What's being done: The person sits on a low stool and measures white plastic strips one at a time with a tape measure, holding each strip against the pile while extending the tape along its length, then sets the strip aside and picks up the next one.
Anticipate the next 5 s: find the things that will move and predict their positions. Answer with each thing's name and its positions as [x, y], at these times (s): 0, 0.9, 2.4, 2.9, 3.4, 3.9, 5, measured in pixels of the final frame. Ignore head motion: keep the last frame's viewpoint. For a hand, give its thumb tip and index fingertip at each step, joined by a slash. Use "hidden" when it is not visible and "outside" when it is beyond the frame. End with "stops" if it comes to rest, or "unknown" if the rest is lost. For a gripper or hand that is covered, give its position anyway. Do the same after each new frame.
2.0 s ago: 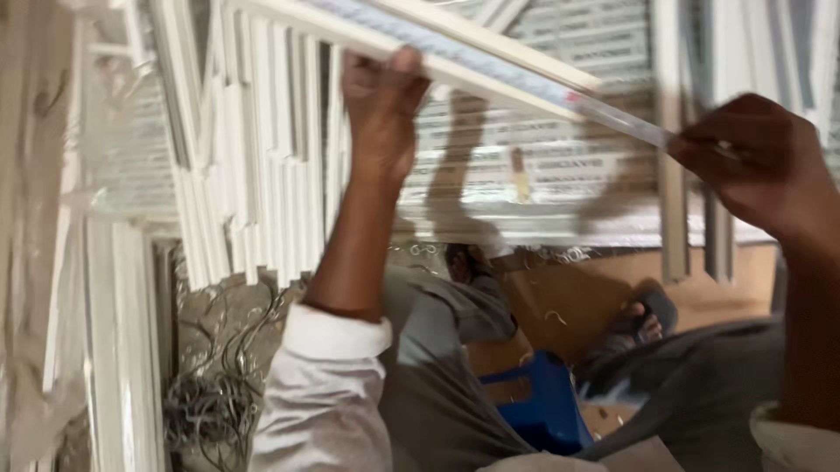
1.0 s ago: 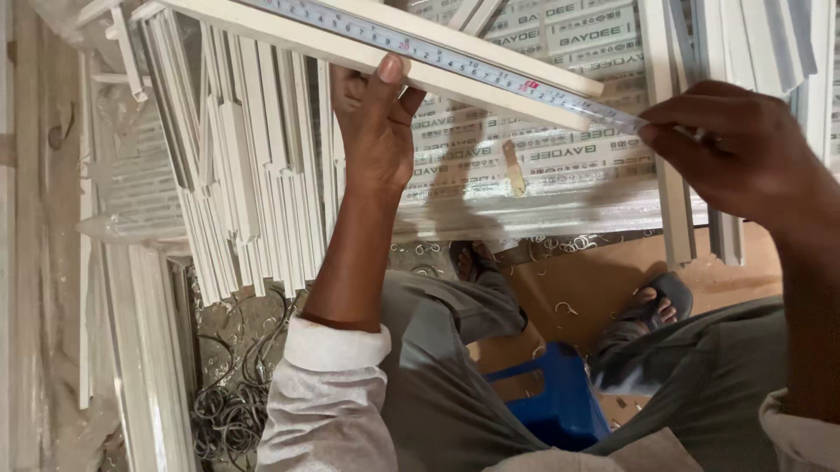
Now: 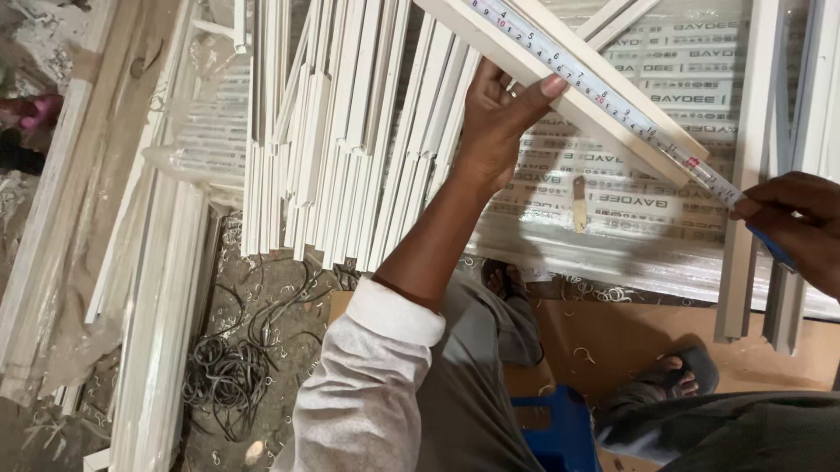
blue tape measure: [769, 241] [759, 219] [755, 219] [758, 218] [758, 219] [758, 219] hidden
short wide white plastic profile: [558, 68] [495, 68] [510, 71] [515, 72] [514, 73] [512, 73] [576, 140]
left hand: [557, 88]/[538, 44] [489, 98]/[466, 53] [464, 85]/[456, 31] [467, 87]/[459, 31] [465, 86]/[458, 31] [460, 86]/[454, 34] [564, 128]/[540, 117]
right hand: [749, 209]/[742, 214] [716, 204]/[727, 211] [725, 195]/[735, 198] stops

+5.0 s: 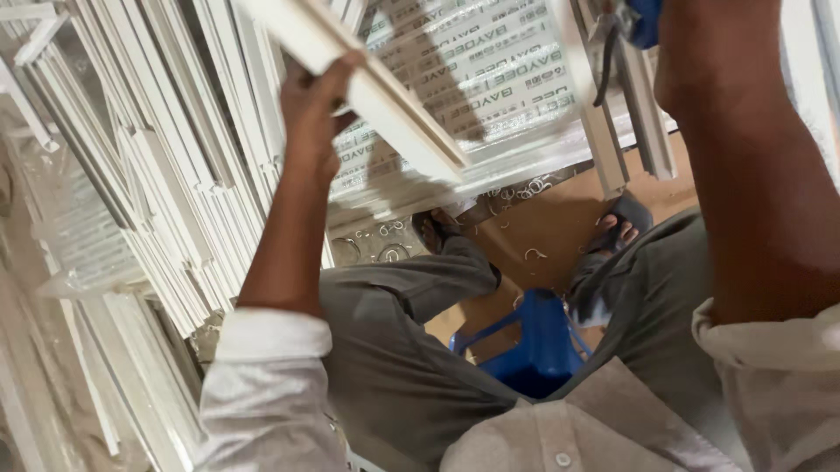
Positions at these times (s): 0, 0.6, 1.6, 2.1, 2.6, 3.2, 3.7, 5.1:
short wide white plastic profile: [354, 76] [481, 32] outside stops
long white plastic strip: [342, 7] [342, 7] [342, 7] [342, 7] [342, 7] [263, 72] [276, 52] [330, 82]
left hand: [354, 63]/[338, 58] [508, 20]/[434, 4] [445, 48]/[432, 33] [367, 44]/[336, 7] [363, 102]/[329, 77] [367, 108]/[343, 93] [335, 90]/[316, 87] [348, 153]/[303, 120]

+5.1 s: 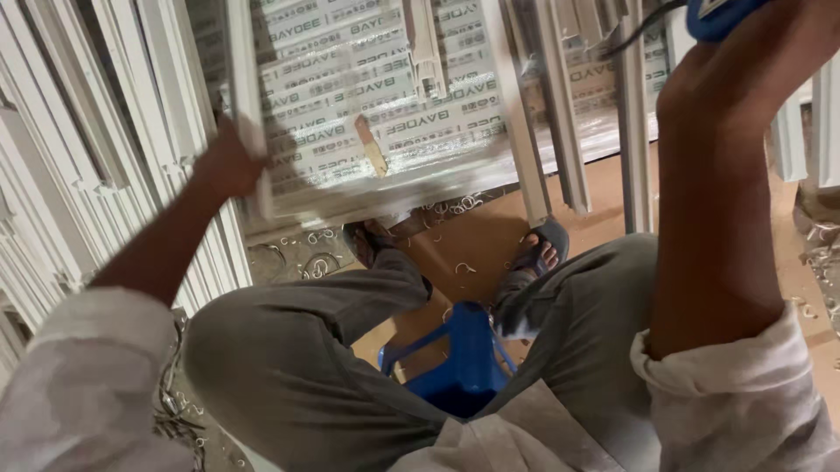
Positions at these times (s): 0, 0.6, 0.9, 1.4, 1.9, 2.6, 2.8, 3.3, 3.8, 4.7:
blue tape measure: [722, 16] [516, 86] [489, 98] [536, 69] [513, 106] [497, 113] [492, 111] [486, 112] [483, 111] [493, 109]
long white plastic strip: [244, 92] [251, 87] [253, 82] [152, 62] [190, 40] [224, 17] outside outside outside outside
left hand: [272, 153]/[219, 112] [294, 181]/[234, 143] [280, 175]/[251, 164] [140, 59]/[166, 59] outside outside [225, 12]/outside [216, 6]/outside [286, 33]/[281, 22] [304, 46]/[305, 26]
right hand: outside [530, 32]/[507, 40] [472, 53]/[462, 65] [526, 20]/[521, 31] [493, 57]/[486, 65] [478, 75]/[473, 70] [473, 75]/[467, 77] [468, 78]/[462, 77] [466, 82]/[462, 81] [472, 81]/[469, 75]

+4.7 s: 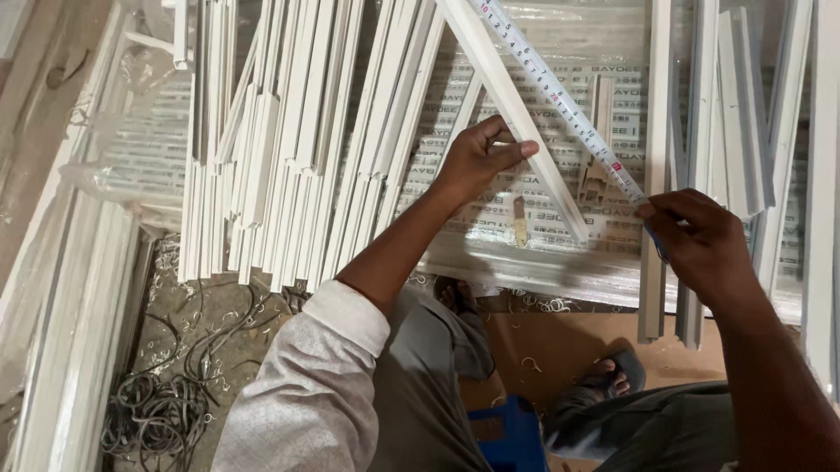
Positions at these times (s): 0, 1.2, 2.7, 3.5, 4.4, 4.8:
long white plastic strip: [509, 108] [527, 133] [523, 122] [538, 130] [547, 135] [548, 147]
left hand: [533, 146]/[531, 134] [539, 154]/[537, 142] [537, 178]/[532, 154] [548, 187]/[545, 166] [553, 189]/[551, 170] [557, 182]/[554, 175]

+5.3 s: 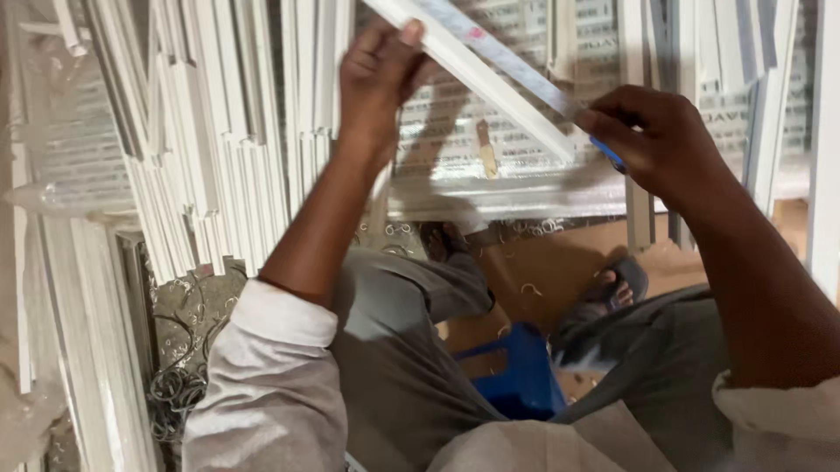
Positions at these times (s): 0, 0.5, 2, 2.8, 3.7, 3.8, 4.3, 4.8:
blue tape measure: [608, 148] [629, 132] [628, 131] [638, 128] [633, 127] stops
long white plastic strip: [459, 63] [411, 55] [345, 33] [316, 20] [327, 31] stops
left hand: [415, 35]/[421, 25] [355, 20]/[367, 27] [337, 22]/[347, 30] [341, 27]/[351, 36] [332, 24]/[342, 43] stops
right hand: [588, 124]/[588, 124] [593, 126]/[591, 121] [590, 122]/[598, 125] [602, 121]/[605, 122] stops

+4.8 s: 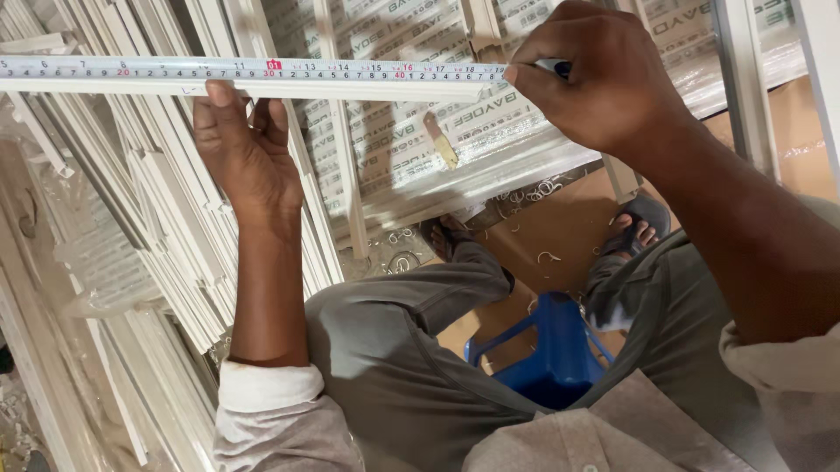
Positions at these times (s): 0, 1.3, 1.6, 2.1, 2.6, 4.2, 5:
blue tape measure: [558, 67] [574, 69] [579, 65] [597, 47] [625, 29] hidden hidden
long white plastic strip: [220, 89] [308, 126] [345, 153] [355, 141] [360, 157] stops
left hand: [213, 85]/[236, 90] [263, 87]/[274, 103] [342, 109]/[346, 126] [389, 147]/[365, 116] [300, 148]/[295, 134] [330, 129]/[320, 132] [364, 96]/[361, 99]
right hand: [522, 74]/[529, 75] [549, 31]/[550, 51] [557, 31]/[564, 48] [575, 14]/[577, 17] [626, 4]/outside unknown

